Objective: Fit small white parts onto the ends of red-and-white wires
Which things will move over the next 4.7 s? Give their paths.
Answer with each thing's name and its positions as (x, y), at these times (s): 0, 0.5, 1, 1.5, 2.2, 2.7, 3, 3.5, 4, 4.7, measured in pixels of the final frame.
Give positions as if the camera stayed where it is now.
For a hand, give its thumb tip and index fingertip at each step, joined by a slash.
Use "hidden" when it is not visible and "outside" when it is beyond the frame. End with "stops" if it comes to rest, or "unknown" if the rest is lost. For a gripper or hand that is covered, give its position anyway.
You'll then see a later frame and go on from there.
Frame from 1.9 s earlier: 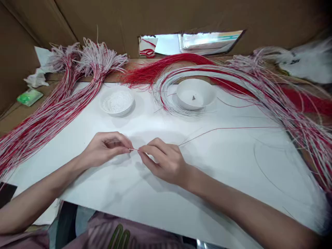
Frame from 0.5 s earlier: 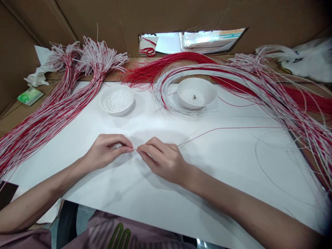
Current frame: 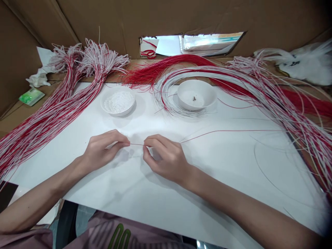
single thin red wire: (207, 133) (204, 126) (205, 126) (204, 125) (207, 126) (215, 122) (219, 122) (222, 121) (221, 123) (213, 128)
left hand: (125, 143)/(130, 145) (128, 147)/(133, 148) (120, 140)/(120, 139) (122, 138)/(123, 139) (131, 143)/(130, 141) (127, 131)/(131, 126) (125, 123)/(131, 119) (125, 124)/(134, 122) (130, 126)/(131, 124) (137, 144)/(135, 140)
right hand: (149, 147)/(145, 149) (144, 149)/(139, 148) (147, 143)/(144, 148) (146, 144)/(144, 147) (147, 145)/(145, 147) (154, 132)/(154, 135) (154, 134)/(152, 137) (152, 135)/(151, 137) (151, 138)/(149, 140) (149, 146)/(147, 149)

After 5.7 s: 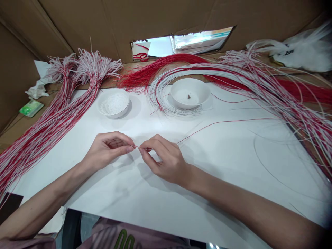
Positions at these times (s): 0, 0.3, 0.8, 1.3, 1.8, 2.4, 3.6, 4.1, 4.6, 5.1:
left hand: (133, 148)/(132, 145) (133, 148)/(132, 145) (134, 149)/(133, 146) (136, 149)/(132, 147) (131, 142)/(132, 143) (129, 142)/(131, 141) (123, 140)/(124, 141) (132, 147)/(132, 145) stops

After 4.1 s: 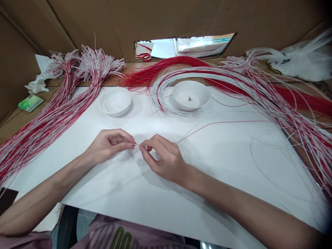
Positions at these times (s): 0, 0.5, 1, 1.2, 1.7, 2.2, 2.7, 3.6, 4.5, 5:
single thin red wire: (205, 126) (205, 126) (205, 125) (204, 126) (204, 126) (204, 128) (202, 133) (204, 123) stops
left hand: (133, 146)/(133, 143) (132, 145)/(133, 142) (133, 145)/(133, 142) (133, 146)/(132, 143) (134, 147)/(133, 144) (136, 145)/(135, 145) (122, 132)/(123, 132) (122, 134)/(128, 133) (133, 143)/(133, 141) (134, 144)/(134, 142)
right hand: (144, 148)/(142, 150) (144, 147)/(143, 151) (145, 147)/(144, 151) (144, 148)/(143, 150) (143, 149)/(142, 151) (142, 147)/(140, 147) (151, 142)/(148, 144) (146, 142)/(141, 146) (145, 146)/(142, 148) (144, 146)/(141, 149)

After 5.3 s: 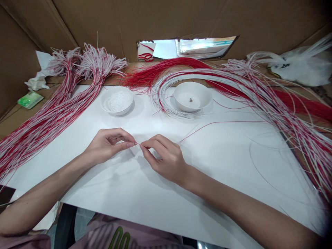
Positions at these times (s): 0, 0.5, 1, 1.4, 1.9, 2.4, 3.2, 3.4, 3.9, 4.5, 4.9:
left hand: (135, 143)/(135, 142) (135, 146)/(135, 143) (136, 145)/(135, 144) (135, 146)/(135, 146) (135, 145)/(135, 145) (126, 134)/(128, 134) (126, 135)/(129, 135) (127, 136)/(130, 137) (131, 139)/(132, 139) (132, 142)/(133, 141) (133, 142)/(133, 141)
right hand: (145, 146)/(143, 149) (144, 148)/(141, 149) (145, 148)/(141, 150) (145, 148)/(141, 150) (144, 148)/(139, 148) (153, 142)/(148, 144) (149, 141)/(144, 142) (147, 141)/(145, 144) (146, 144)/(145, 148) (145, 146)/(144, 150) (144, 148)/(143, 151)

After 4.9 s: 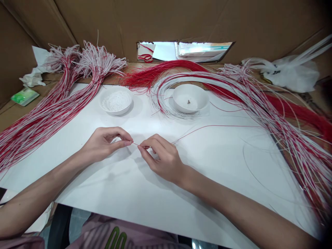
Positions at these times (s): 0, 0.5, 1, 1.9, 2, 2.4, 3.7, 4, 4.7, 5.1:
left hand: (132, 142)/(132, 141) (132, 143)/(131, 143) (132, 143)/(132, 143) (129, 140)/(132, 141) (125, 135)/(127, 135) (131, 141)/(133, 141) (132, 142)/(132, 142) (133, 143)/(134, 142) (133, 143)/(134, 143) (132, 144)/(132, 140)
right hand: (143, 148)/(142, 151) (143, 148)/(141, 151) (142, 149)/(140, 151) (145, 146)/(143, 149) (150, 144)/(147, 145) (141, 147)/(136, 144) (144, 146)/(142, 150) stops

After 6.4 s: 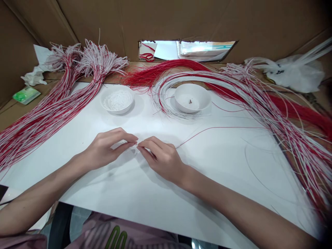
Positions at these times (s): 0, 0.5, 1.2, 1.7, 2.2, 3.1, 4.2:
left hand: (131, 144)/(138, 141) (131, 145)/(137, 140) (126, 137)/(130, 133) (126, 136)/(132, 135) (128, 137)/(132, 140) (134, 143)/(134, 140) (133, 143)/(134, 142)
right hand: (143, 147)/(140, 148) (142, 147)/(139, 146) (151, 144)/(144, 139) (147, 140)/(144, 143) (145, 142)/(144, 145) (145, 146)/(143, 148) (144, 147)/(144, 149)

